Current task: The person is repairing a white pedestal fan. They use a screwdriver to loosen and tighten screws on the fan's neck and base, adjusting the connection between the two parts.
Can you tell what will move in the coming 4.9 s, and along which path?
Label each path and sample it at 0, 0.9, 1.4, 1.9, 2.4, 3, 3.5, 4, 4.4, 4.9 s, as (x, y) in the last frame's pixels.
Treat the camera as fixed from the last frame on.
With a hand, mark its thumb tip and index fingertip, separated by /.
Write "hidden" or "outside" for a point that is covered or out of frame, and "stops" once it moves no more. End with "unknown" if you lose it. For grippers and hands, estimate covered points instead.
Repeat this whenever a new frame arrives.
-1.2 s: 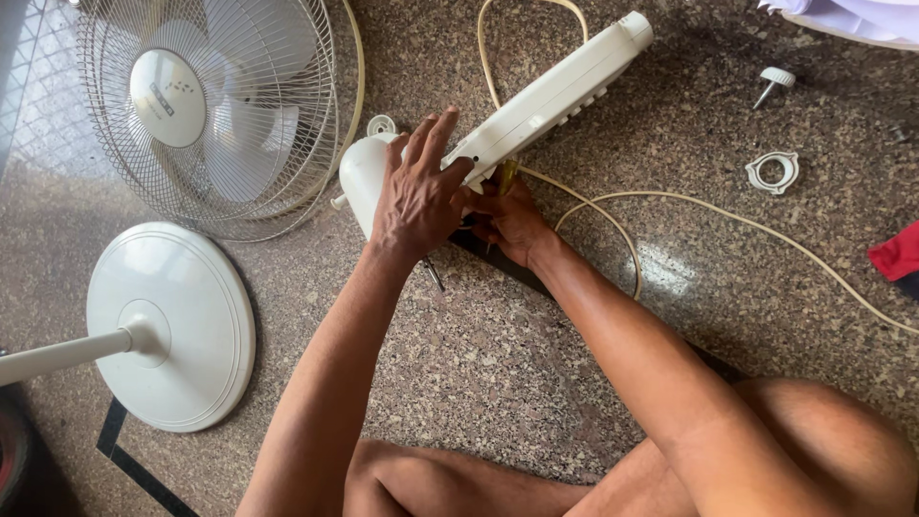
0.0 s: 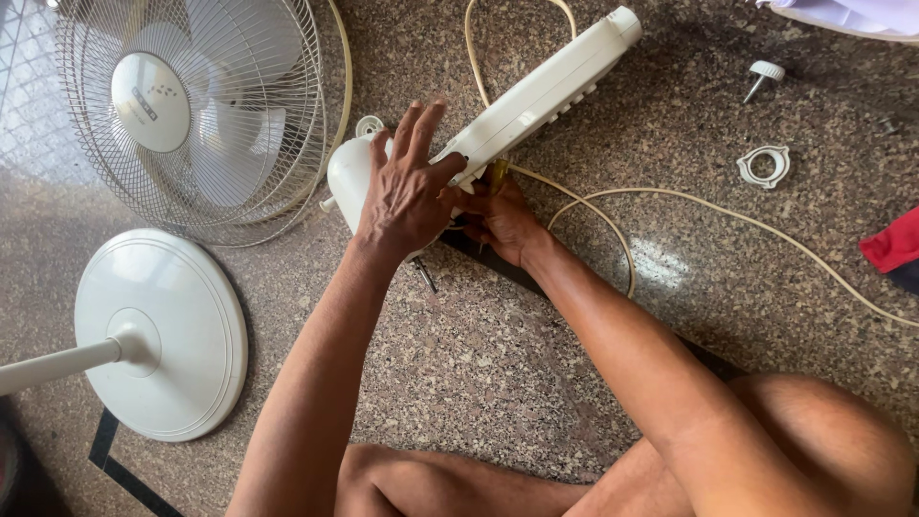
white fan motor and neck assembly: (471, 145) (470, 145) (469, 145) (470, 146) (471, 144) (471, 145) (473, 145) (468, 141) (458, 140) (450, 139)
left hand: (448, 190)/(459, 170) (434, 178)/(439, 158) (448, 184)/(452, 171) (446, 188)/(462, 168) (443, 179)/(451, 158) (452, 186)/(461, 169) (430, 171)/(430, 155) (444, 180)/(451, 156) (449, 189)/(431, 158) (453, 203)/(440, 150)
right hand: (449, 194)/(457, 176) (448, 198)/(452, 178) (449, 194)/(461, 172) (450, 197)/(458, 176) (450, 192)/(460, 172) (450, 194)/(462, 171) (450, 194)/(460, 179) (452, 195)/(456, 173) (460, 184)/(458, 165) (463, 172)/(465, 175)

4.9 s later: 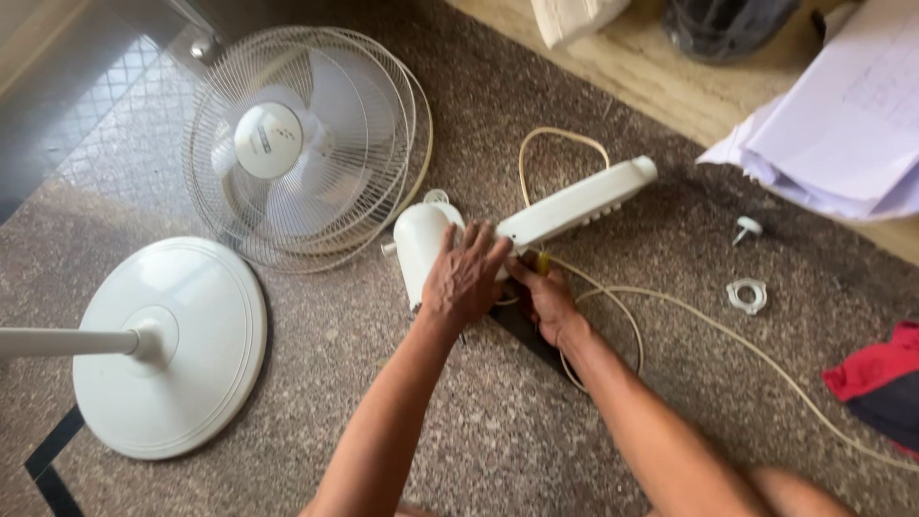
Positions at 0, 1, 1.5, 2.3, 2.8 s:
left hand: (498, 284)/(502, 239) (493, 271)/(504, 234) (498, 264)/(504, 236) (495, 238)/(497, 231) (501, 243)/(497, 234)

